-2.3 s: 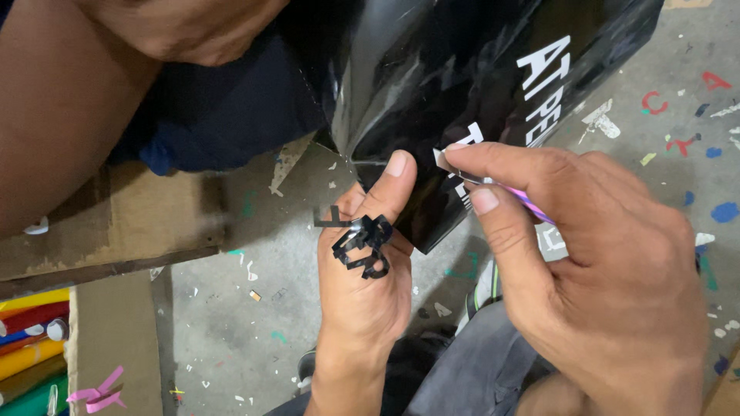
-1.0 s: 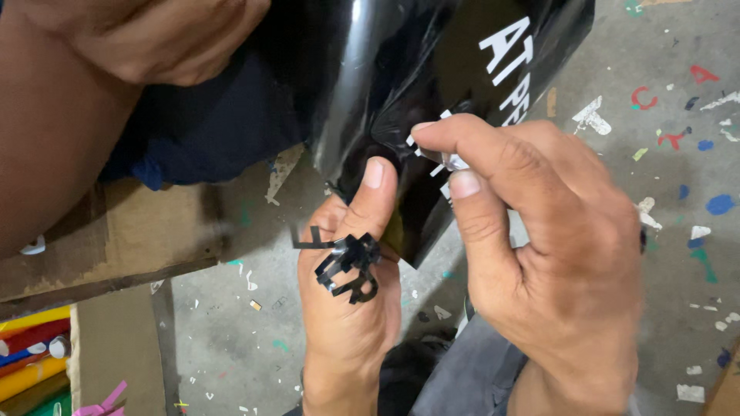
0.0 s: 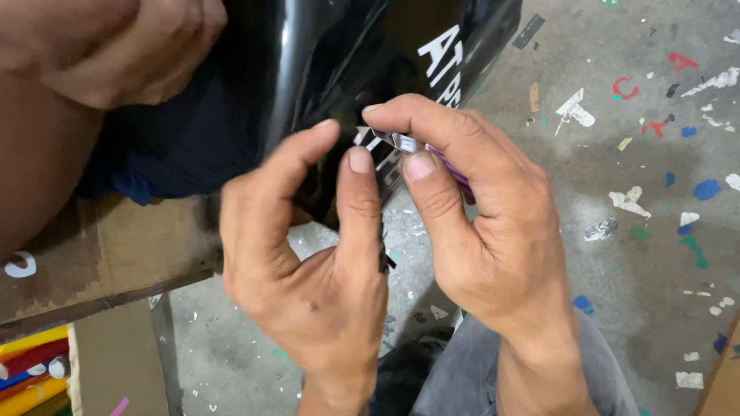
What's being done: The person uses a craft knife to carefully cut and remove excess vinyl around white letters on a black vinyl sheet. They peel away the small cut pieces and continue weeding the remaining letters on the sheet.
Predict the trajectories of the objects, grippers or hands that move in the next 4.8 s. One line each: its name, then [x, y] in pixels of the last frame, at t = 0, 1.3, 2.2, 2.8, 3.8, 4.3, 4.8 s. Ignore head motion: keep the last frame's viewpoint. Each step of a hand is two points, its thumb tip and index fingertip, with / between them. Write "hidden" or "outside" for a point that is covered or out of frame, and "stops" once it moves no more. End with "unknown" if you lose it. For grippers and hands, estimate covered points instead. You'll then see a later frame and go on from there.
purple striped craft knife: [439, 162] [456, 159] [447, 157] [426, 119] hidden hidden hidden
black vinyl sheet with white letters: [376, 69] [374, 62] [354, 69] [315, 78] [336, 132] [326, 149] [377, 125]
clump of black vinyl letter scraps: [385, 252] [364, 223] [375, 236] [380, 222] [353, 248] [375, 245] [386, 234]
small black vinyl strip: hidden [368, 116] [359, 117] hidden hidden hidden [372, 87]
left hand: [362, 160]/[320, 142] [361, 122]/[337, 116] [349, 131]/[338, 131] [361, 126]/[349, 122] [345, 120]/[236, 98] [363, 130]/[266, 98] [354, 131]/[274, 105]
right hand: [411, 148]/[389, 107] [387, 126]/[403, 100] [383, 122]/[392, 102] [388, 107]/[394, 96] unknown

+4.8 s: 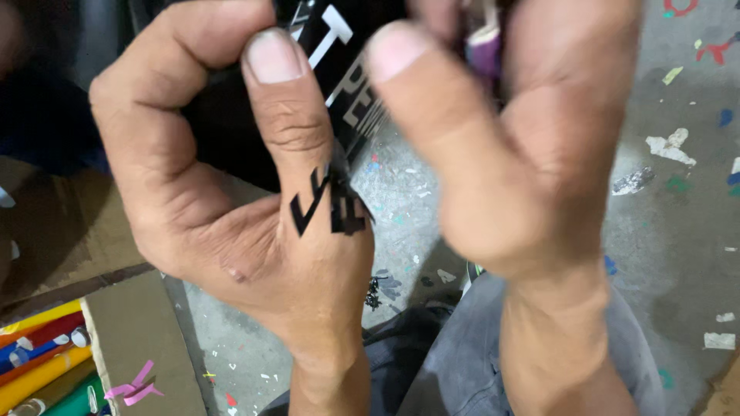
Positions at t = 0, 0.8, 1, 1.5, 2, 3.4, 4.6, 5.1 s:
purple striped craft knife: hidden hidden [430, 55] [426, 52] [431, 47] [475, 45] [498, 42] [485, 43]
black vinyl sheet with white letters: [312, 69] [302, 59] [303, 60] [308, 69] [305, 67] outside outside outside
clump of black vinyl letter scraps: [335, 201] [297, 201] [303, 200] [310, 200] [310, 196] [292, 211] [290, 206] [285, 203]
small black vinyl strip: [298, 18] outside outside [289, 5] [286, 20] [276, 72] [269, 63] [265, 59]
left hand: [273, 75]/[186, 50] [267, 90]/[198, 66] [265, 91]/[207, 70] [260, 92]/[212, 69] [247, 93]/[220, 74] [256, 95]/[266, 99] [251, 91]/[263, 92] [249, 90]/[258, 95]

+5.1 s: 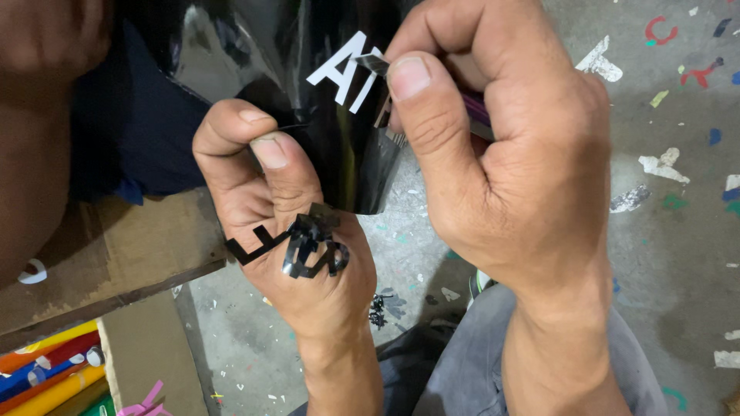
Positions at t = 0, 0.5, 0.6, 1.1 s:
right hand: [419, 53]/[421, 77] [429, 71]/[419, 81] [427, 67]/[419, 81] [430, 74]/[419, 91]

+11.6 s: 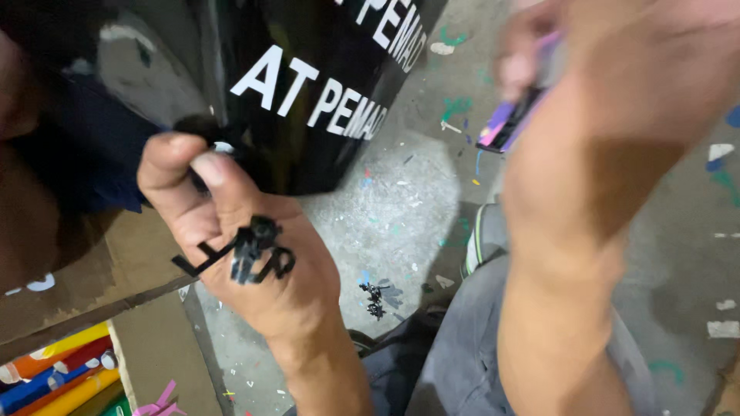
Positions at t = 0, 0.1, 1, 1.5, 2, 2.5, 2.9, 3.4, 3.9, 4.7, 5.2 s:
purple striped craft knife: [526, 95] [606, 58] outside outside outside outside outside outside outside outside outside
right hand: [515, 28]/[515, 30] outside outside outside outside outside outside outside outside outside outside

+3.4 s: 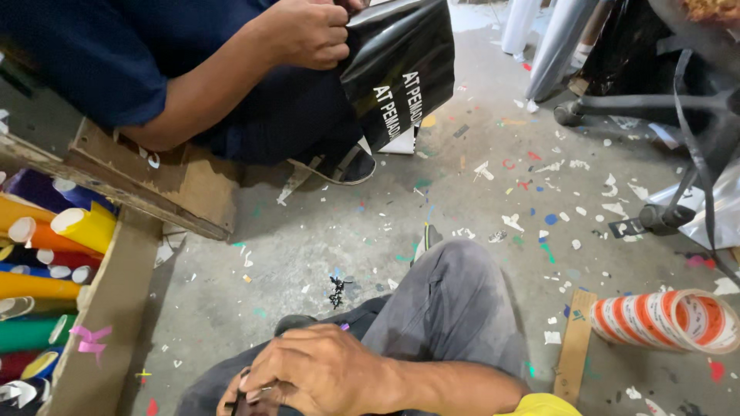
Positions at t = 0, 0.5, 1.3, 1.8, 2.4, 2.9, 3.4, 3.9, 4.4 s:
purple striped craft knife: [343, 328] [350, 330] [359, 333] [363, 332] [366, 328] [359, 326] [368, 316] [373, 291] [398, 201]
clump of black vinyl letter scraps: [245, 406] [260, 383] hidden hidden hidden hidden hidden hidden hidden
left hand: [225, 366]/[232, 348] [229, 352]/[242, 333] [252, 352]/[268, 335] [254, 355]/[269, 341] [259, 358]/[272, 347] [257, 368]/[271, 358] [252, 381]/[266, 373] [249, 415]/[262, 407] [260, 284]/[275, 291]
right hand: [261, 398]/[260, 382] [262, 395]/[238, 373] [294, 415]/[287, 407] outside/[290, 413] outside/[282, 412] outside/[284, 415] outside/[308, 414] [307, 380]/[305, 369] [389, 176]/[388, 177]

